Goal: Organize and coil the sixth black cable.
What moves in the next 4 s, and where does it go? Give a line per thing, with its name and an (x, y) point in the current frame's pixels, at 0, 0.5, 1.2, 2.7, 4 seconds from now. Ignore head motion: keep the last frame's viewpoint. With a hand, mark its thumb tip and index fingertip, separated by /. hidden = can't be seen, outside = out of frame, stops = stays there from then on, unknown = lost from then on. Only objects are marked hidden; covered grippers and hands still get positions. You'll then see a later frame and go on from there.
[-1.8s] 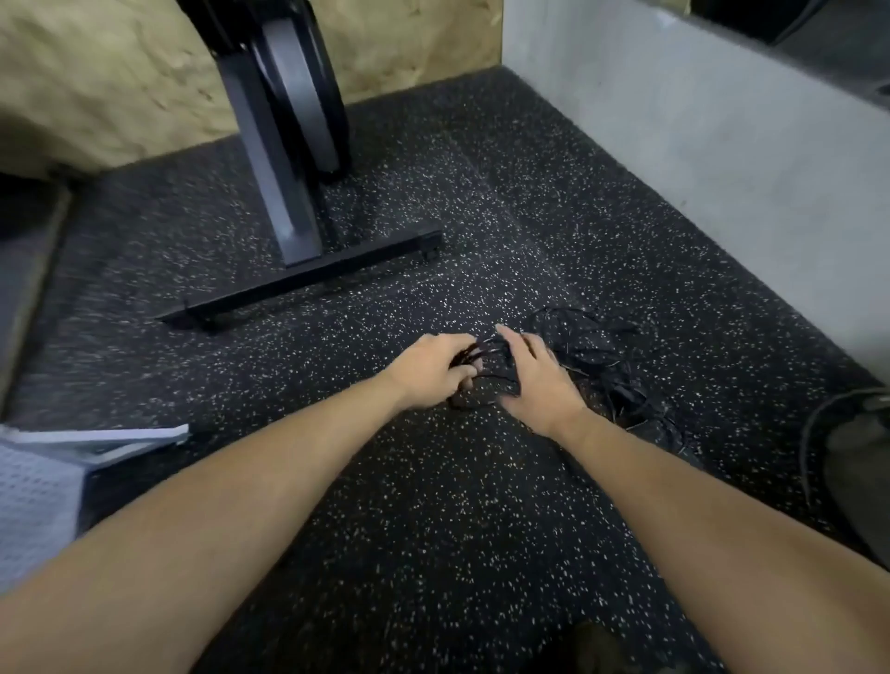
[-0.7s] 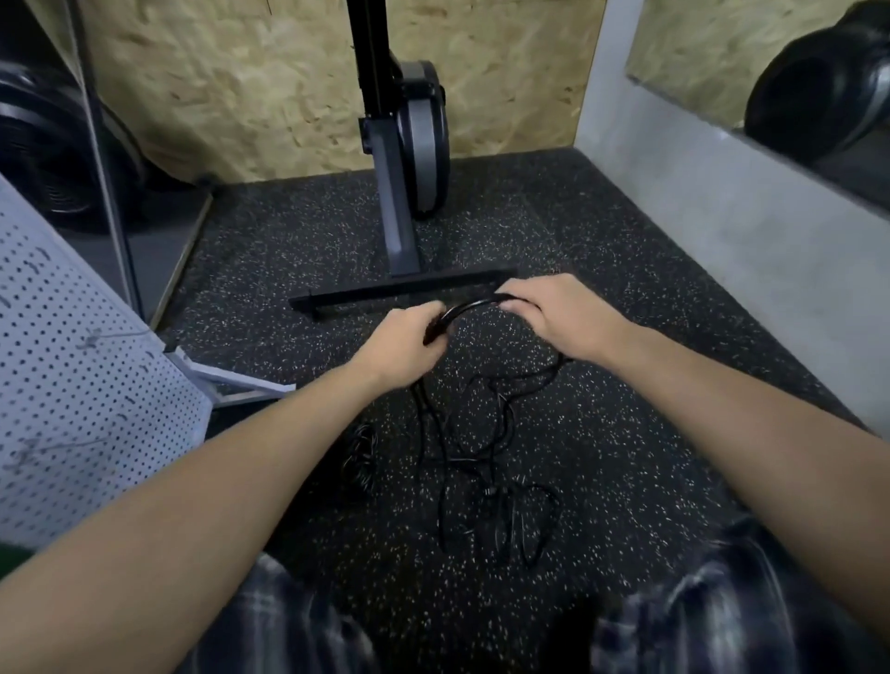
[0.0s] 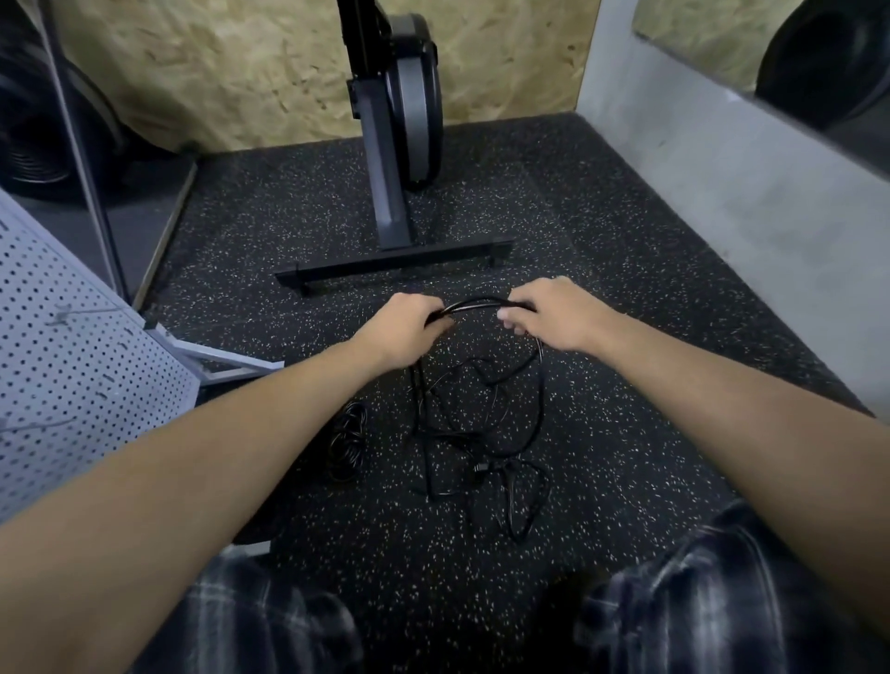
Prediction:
long black cable: (480, 414) (485, 446) (476, 440) (512, 405) (452, 376)
left hand: (447, 318)/(437, 330) (459, 360)/(459, 332) (527, 491)/(523, 489) (542, 435)/(545, 420) (477, 241)/(480, 270)
right hand: (500, 311)/(512, 329) (543, 408)/(539, 363) (588, 417)/(579, 414) (578, 414)/(597, 428) (520, 215)/(537, 247)

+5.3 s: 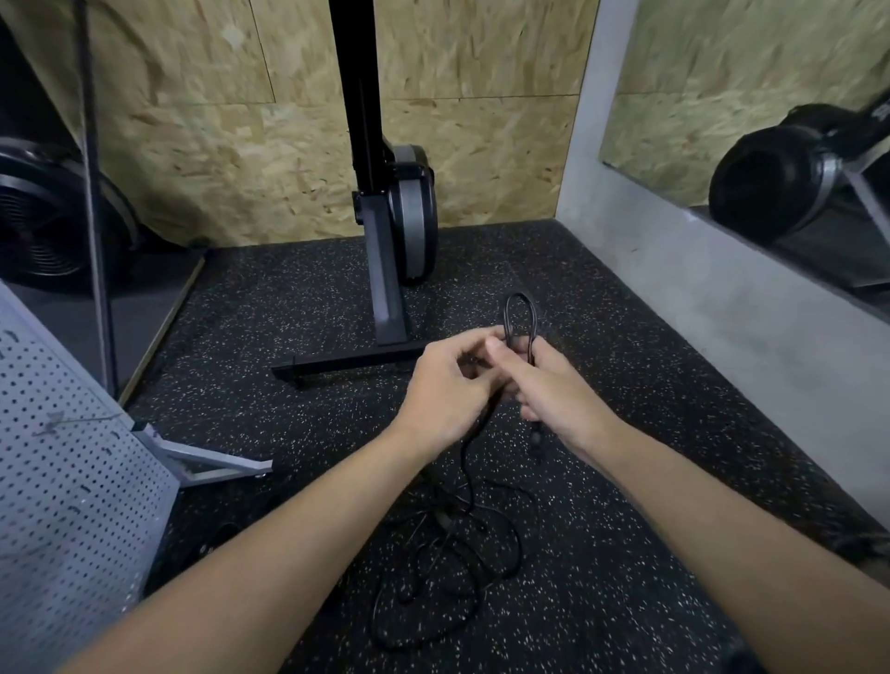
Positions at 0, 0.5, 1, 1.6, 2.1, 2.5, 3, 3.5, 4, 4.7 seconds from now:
long black cable: (473, 466) (493, 472) (520, 451) (486, 477) (461, 483) (479, 455) (516, 429) (537, 418) (569, 434) (525, 437)
left hand: (504, 368)/(514, 338) (530, 401)/(515, 388) (486, 421)/(483, 419) (507, 378)/(487, 368) (497, 361)/(474, 371) (469, 391)/(485, 421) (517, 387)/(528, 404) (538, 421)/(538, 460) (503, 449)/(489, 475) (512, 404)/(504, 397)
right hand: (491, 336)/(487, 348) (532, 324)/(525, 360) (576, 302)/(562, 318) (483, 380)/(502, 368) (488, 397)/(501, 423) (549, 322)/(543, 353) (500, 356)/(509, 386) (531, 336)/(530, 356) (572, 322)/(571, 335) (498, 415)/(502, 388)

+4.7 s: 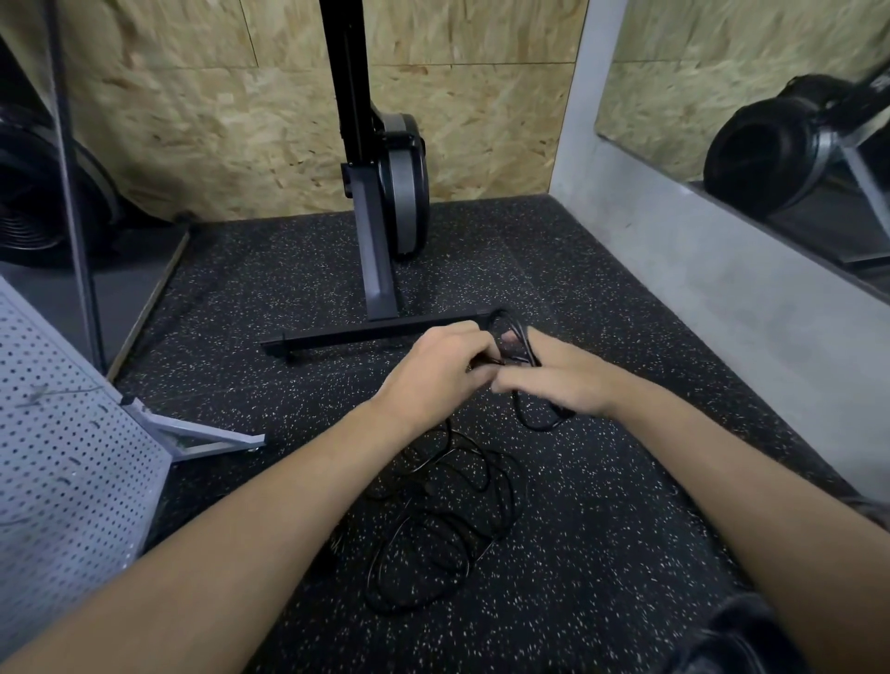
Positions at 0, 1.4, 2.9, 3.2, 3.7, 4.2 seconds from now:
long black cable: (515, 403) (501, 378) (550, 367) (570, 364) (598, 344) (540, 384)
left hand: (503, 370)/(494, 364) (457, 336)/(458, 359) (512, 422)/(523, 446) (505, 415)/(501, 441) (506, 395)/(503, 403) (530, 369)/(512, 364)
right hand: (488, 381)/(492, 355) (504, 352)/(494, 384) (533, 315)/(528, 334) (559, 303)/(552, 325) (587, 285)/(597, 314) (514, 309)/(506, 372)

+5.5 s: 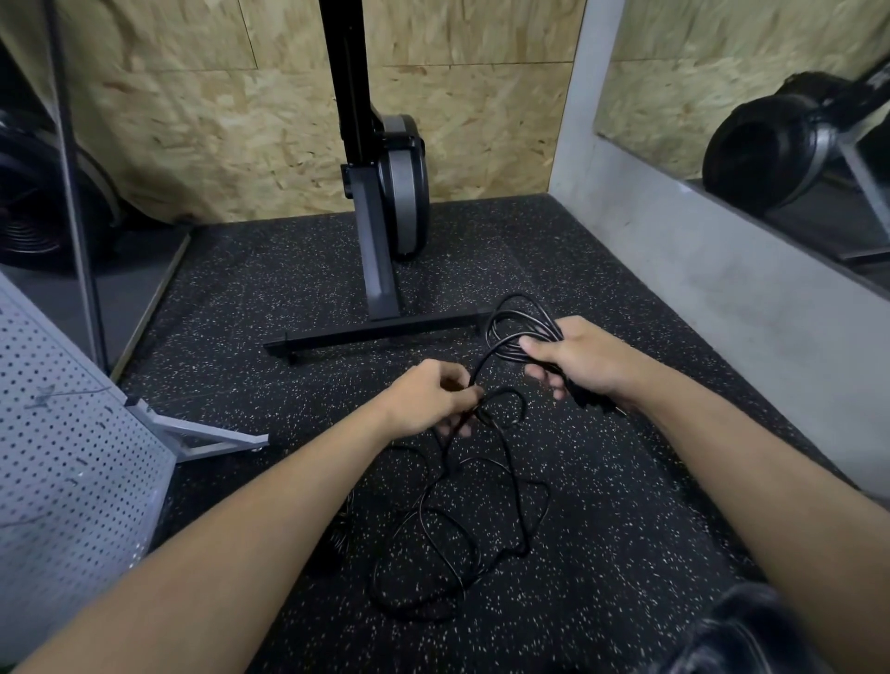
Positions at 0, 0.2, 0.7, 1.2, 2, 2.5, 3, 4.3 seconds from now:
long black cable: (528, 361) (542, 342) (538, 330) (545, 315) (562, 328) (538, 342) (535, 331) (565, 343)
left hand: (480, 393)/(470, 405) (493, 415)/(489, 409) (515, 439)/(511, 414) (504, 406)/(501, 419) (476, 299)/(491, 313) (480, 268)/(484, 299) (497, 316)/(503, 352) (534, 404)/(514, 397)
right hand: (518, 341)/(534, 372) (533, 324)/(539, 350) (518, 305)/(520, 338) (530, 287)/(529, 335) (547, 314)/(542, 336) (512, 327)/(502, 351) (504, 309)/(495, 336) (530, 331)/(539, 353)

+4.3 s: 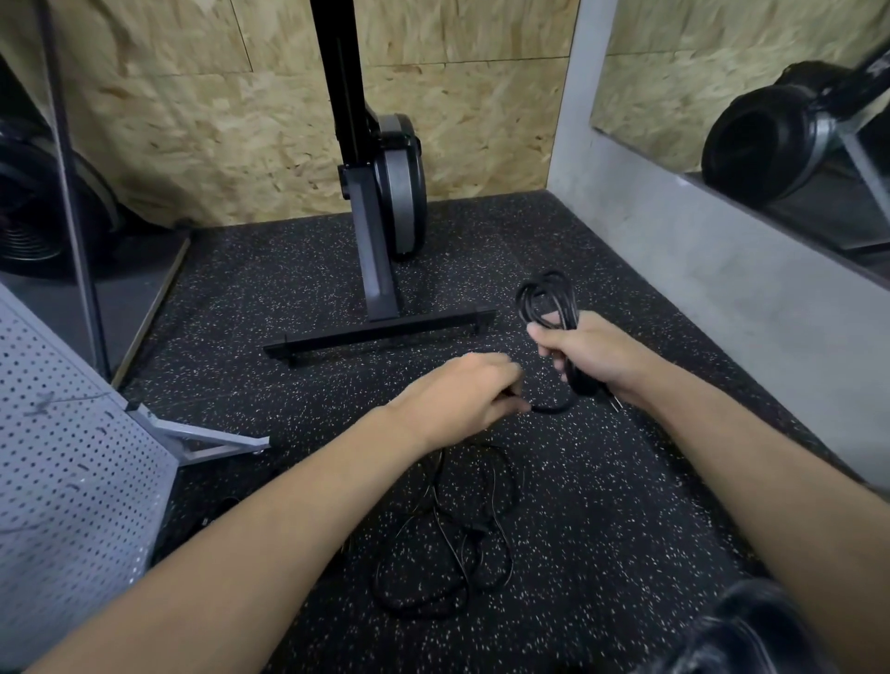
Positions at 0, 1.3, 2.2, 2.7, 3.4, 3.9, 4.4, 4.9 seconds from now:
long black cable: (560, 341) (555, 372) (532, 355) (580, 316) (585, 321) (550, 359) (524, 395) (530, 366)
left hand: (530, 402)/(510, 395) (476, 380)/(458, 399) (492, 375)/(510, 380) (471, 406)/(467, 427) (517, 410)/(510, 419) (530, 383)/(502, 366) (527, 377)/(496, 354) (465, 342)/(444, 391)
right hand: (525, 329)/(534, 351) (535, 380)/(533, 408) (491, 344)/(503, 365) (545, 292)/(538, 302) (548, 303)/(555, 314) (509, 318)/(518, 378) (502, 433)/(502, 422) (508, 385)/(491, 395)

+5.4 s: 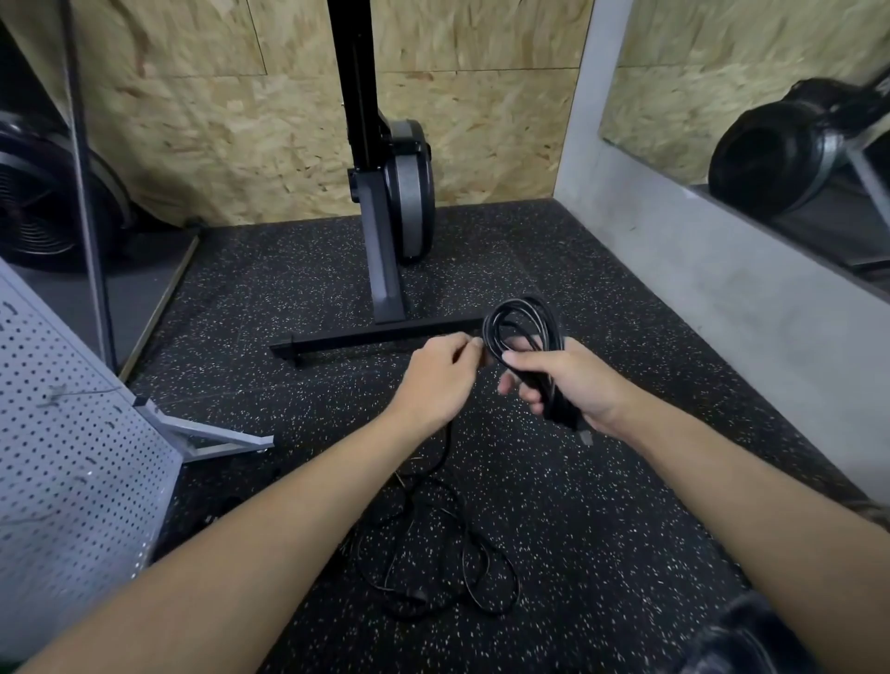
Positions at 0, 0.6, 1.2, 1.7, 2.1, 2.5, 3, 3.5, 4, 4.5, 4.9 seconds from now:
long black cable: (534, 359) (541, 357) (542, 357) (555, 336) (585, 332) (562, 367) (543, 399) (544, 391) (551, 361) (545, 355) (549, 350)
left hand: (476, 336)/(484, 366) (488, 339)/(492, 370) (500, 349)/(506, 376) (530, 380)/(524, 410) (514, 411)/(502, 425) (548, 401)/(523, 378) (535, 389)/(494, 380) (512, 377)/(495, 368) (493, 387)/(498, 403) (487, 319)/(482, 334) (481, 333)/(502, 325)
right hand: (503, 359)/(493, 364) (499, 345)/(502, 365) (500, 333)/(499, 358) (519, 330)/(511, 325) (541, 314)/(547, 325) (520, 328)/(521, 377) (503, 442)/(509, 423) (528, 423)/(512, 406) (545, 394)/(519, 372) (505, 353)/(510, 357) (518, 357)/(510, 357)

